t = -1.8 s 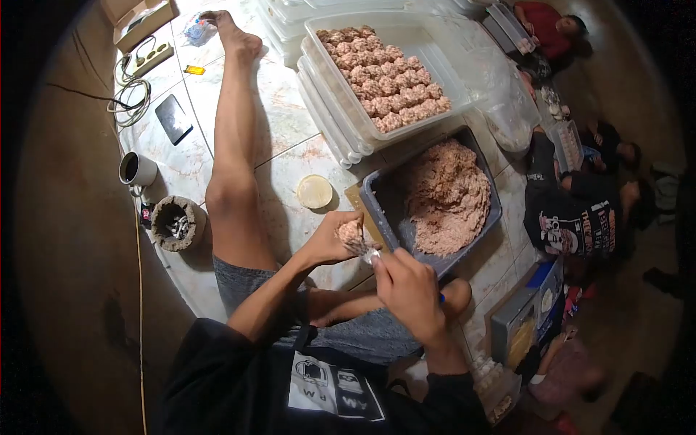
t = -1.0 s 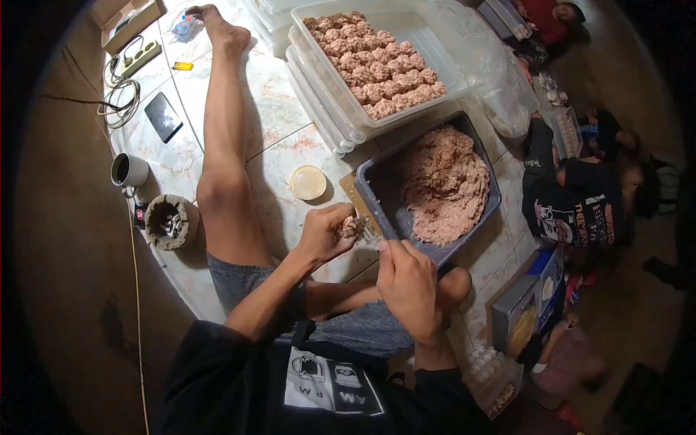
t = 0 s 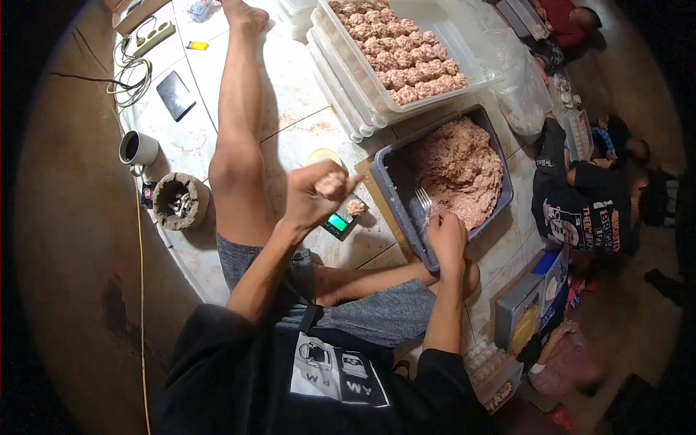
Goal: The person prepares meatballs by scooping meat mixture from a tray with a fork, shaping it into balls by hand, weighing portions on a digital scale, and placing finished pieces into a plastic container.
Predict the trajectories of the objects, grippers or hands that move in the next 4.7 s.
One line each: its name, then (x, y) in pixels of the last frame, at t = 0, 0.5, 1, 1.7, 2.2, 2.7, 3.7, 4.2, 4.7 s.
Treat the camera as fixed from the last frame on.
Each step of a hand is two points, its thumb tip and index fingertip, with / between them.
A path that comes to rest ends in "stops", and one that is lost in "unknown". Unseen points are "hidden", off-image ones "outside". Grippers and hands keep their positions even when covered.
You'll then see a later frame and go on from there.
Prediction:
shaped meatball dumpling: (332, 184) (313, 181) (320, 195) (337, 166) (347, 190) (355, 209) (407, 7) hidden hidden
shaped meatball dumpling: (356, 207) (398, 121) (444, 30) hidden hidden hidden hidden hidden hidden
round wrapper with meat filling: hidden hidden hidden hidden hidden (328, 159) (309, 163) (310, 167) (350, 186)
left hand: (362, 178)/(334, 189) (347, 173)/(322, 184) (354, 187)/(334, 192) (360, 188)/(341, 144) (329, 165)/(317, 155) (328, 169)/(331, 166) (307, 145)/(317, 146) (306, 147)/(315, 147) (354, 171)/(357, 162)
right hand: (434, 213)/(434, 212) (347, 215)/(348, 205) (439, 34)/(441, 24) (410, 88)/(409, 58) (351, 216)/(351, 201) (367, 252)/(371, 232) outside/(409, 5) outside (420, 214)/(425, 211)

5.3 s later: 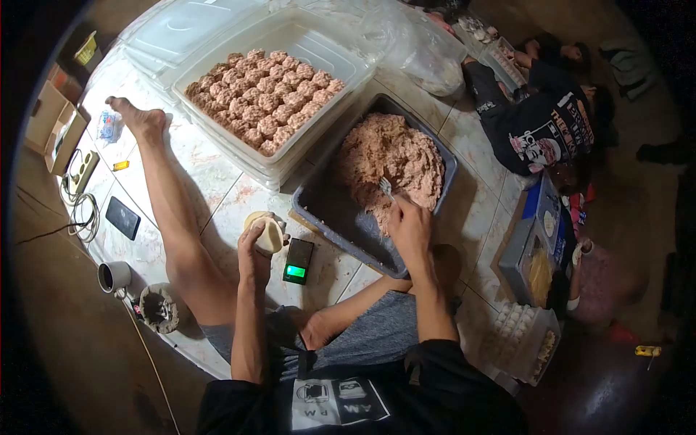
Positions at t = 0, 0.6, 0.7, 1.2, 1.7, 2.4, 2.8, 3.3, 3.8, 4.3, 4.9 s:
metal fork with blue handle: (391, 197) (370, 191) (354, 199) (297, 254) (298, 256) (368, 211) (359, 222) (384, 215) (303, 255) (297, 257) (320, 239)
round wrapper with meat filling: (269, 236) (265, 235) (264, 234) (270, 241) (276, 240) (273, 240) (274, 240) (282, 239) (280, 246) (283, 251) (302, 269)
left hand: (258, 224)/(272, 216) (251, 223)/(265, 211) (247, 223)/(263, 212) (260, 225)/(275, 227) (249, 231)/(283, 220) (275, 234)/(281, 213) (271, 231)/(279, 212) (265, 232)/(287, 212) (251, 226)/(289, 224) (246, 223)/(298, 228) (256, 232)/(310, 232)
right hand: (393, 201)/(390, 194) (378, 194)/(376, 190) (364, 207)/(361, 203) (301, 253)/(305, 249) (310, 265)/(304, 257) (373, 224)/(370, 212) (366, 241)/(361, 232) (392, 225)/(392, 216) (317, 265)/(314, 256) (314, 265)/(309, 258) (305, 255)/(316, 258)

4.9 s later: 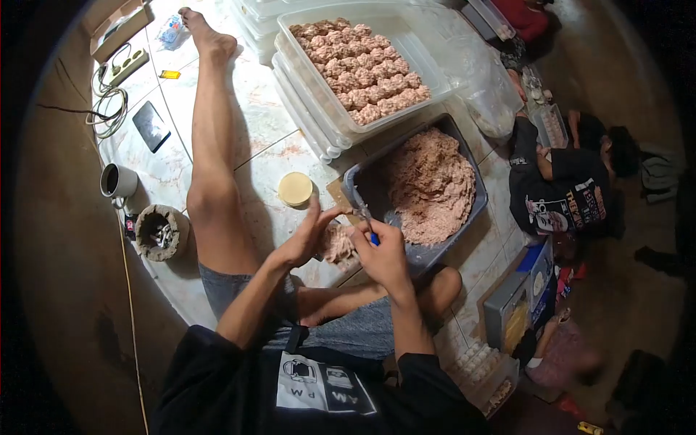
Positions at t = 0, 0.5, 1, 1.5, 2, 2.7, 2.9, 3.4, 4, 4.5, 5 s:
metal fork with blue handle: (368, 220) (360, 238) (356, 248) (364, 238) (354, 250) (369, 246) (379, 259) (394, 238) (398, 234) (369, 237) (443, 193)
round wrapper with meat filling: (336, 243) (326, 219) (330, 230) (318, 203) (336, 226) (333, 216) (324, 215) (328, 217) (333, 221) (337, 228) (355, 244)
left hand: (308, 191)/(352, 210) (342, 226)/(330, 213) (346, 242)/(342, 226) (352, 228)/(333, 198) (355, 246)/(351, 228) (356, 239)/(339, 223) (354, 231)/(340, 218) (333, 224)/(326, 217) (336, 229)/(328, 220) (337, 234)/(331, 222) (362, 255)/(364, 234)
right hand: (349, 229)/(355, 236) (355, 249)/(350, 246) (354, 250)/(351, 244) (369, 247)/(368, 239) (355, 253)/(355, 251) (369, 251)/(370, 251) (378, 259)/(379, 262) (399, 243)/(398, 245) (402, 238)/(396, 242) (374, 241)/(374, 242) (445, 196)/(445, 198)

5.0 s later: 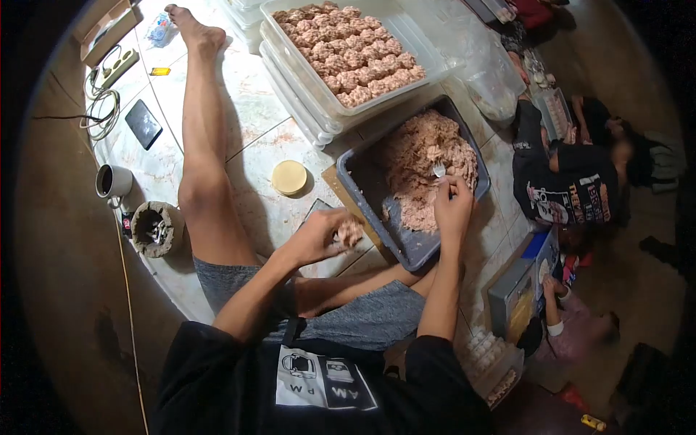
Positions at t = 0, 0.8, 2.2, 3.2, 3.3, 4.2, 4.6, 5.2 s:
metal fork with blue handle: (443, 177) (377, 238) (392, 220) (421, 220) (423, 228) (404, 233) (409, 204) (410, 189)
round wrapper with meat filling: (349, 233) (333, 223) (341, 220) (312, 190) (292, 195) (306, 203) (326, 218) (324, 215)
left hand: (357, 244)/(358, 223) (342, 239)/(338, 228) (348, 235)/(340, 223) (336, 200)/(320, 198) (327, 197)/(311, 194) (330, 197)/(316, 208) (326, 223)/(329, 207) (330, 206)/(322, 187)
right hand: (444, 181)/(444, 182) (381, 241)/(385, 240) (392, 222)/(396, 225) (425, 223)/(429, 220) (428, 232)/(432, 229) (412, 232)/(415, 231) (412, 209)/(411, 203) (409, 199)/(405, 194)

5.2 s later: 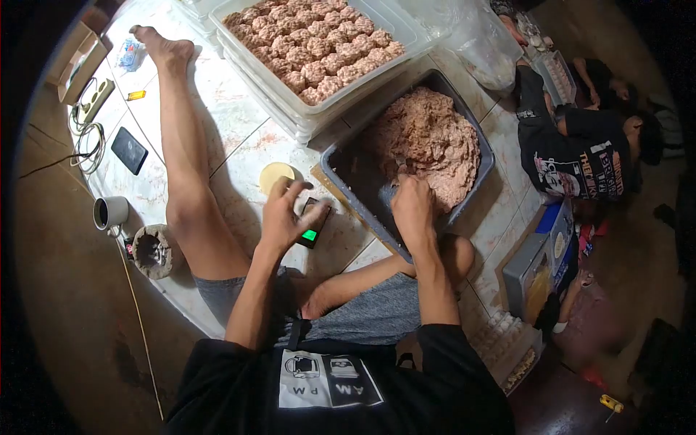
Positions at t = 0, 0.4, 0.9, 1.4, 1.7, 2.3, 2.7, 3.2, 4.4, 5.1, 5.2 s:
metal fork with blue handle: (405, 176) (405, 197) (345, 226) (332, 228) (351, 235) (332, 219) (388, 191) (368, 169) (317, 230) (315, 202) (312, 199)
round wrapper with meat filling: hidden (279, 173) (289, 194) (305, 204) (278, 194) (302, 212) (272, 193) (271, 190) (281, 205) (287, 201) (286, 202)
left hand: (319, 207)/(308, 187) (284, 192)/(282, 177) (266, 176)/(301, 174) (319, 201)/(317, 204) (289, 183)/(296, 182) (275, 176)/(320, 197) (249, 171)/(282, 175) (247, 180)/(277, 168) (243, 184)/(292, 183) (260, 178)/(299, 173) (260, 178)/(301, 175)
right hand: (404, 188)/(400, 182) (407, 200)/(403, 192) (350, 237)/(348, 226) (339, 232)/(340, 224) (365, 244)/(362, 234) (343, 227)/(343, 221) (393, 201)/(395, 198) (374, 171)/(377, 169) (318, 229)/(322, 227) (301, 215)/(320, 222) (295, 215)/(318, 222)

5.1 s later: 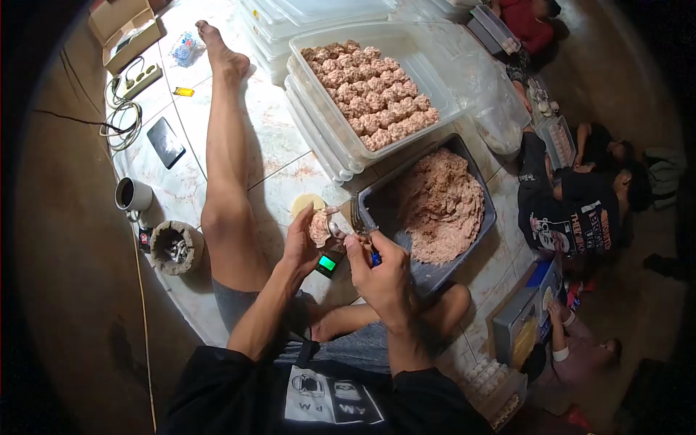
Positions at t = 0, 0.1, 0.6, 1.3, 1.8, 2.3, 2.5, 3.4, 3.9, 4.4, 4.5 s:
metal fork with blue handle: (361, 231) (358, 228) (368, 241) (372, 264) (379, 262) (385, 262) (368, 278) (367, 268) (453, 223) (370, 264) (375, 264)
round wrapper with meat filling: (323, 228) (324, 229) (339, 252) (347, 251) (346, 234) (345, 235) (343, 249) (352, 248) (338, 238) (345, 250) (345, 249)
left hand: (304, 203)/(337, 206) (305, 203)/(340, 208) (358, 245)/(355, 236) (359, 259)/(356, 247) (364, 257)/(358, 229) (371, 257)/(355, 242) (369, 270)/(350, 250) (351, 265)/(349, 249) (366, 255)/(349, 242) (356, 261)/(355, 252) (351, 261)/(349, 251)
right hand: (349, 239)/(361, 248) (343, 239)/(358, 248) (362, 254)/(368, 255) (380, 268)/(376, 261) (380, 272)/(379, 264) (387, 270)/(386, 270) (365, 280)/(363, 275) (370, 272)/(371, 272) (458, 227)/(460, 225) (376, 270)/(379, 268) (379, 266)/(382, 265)

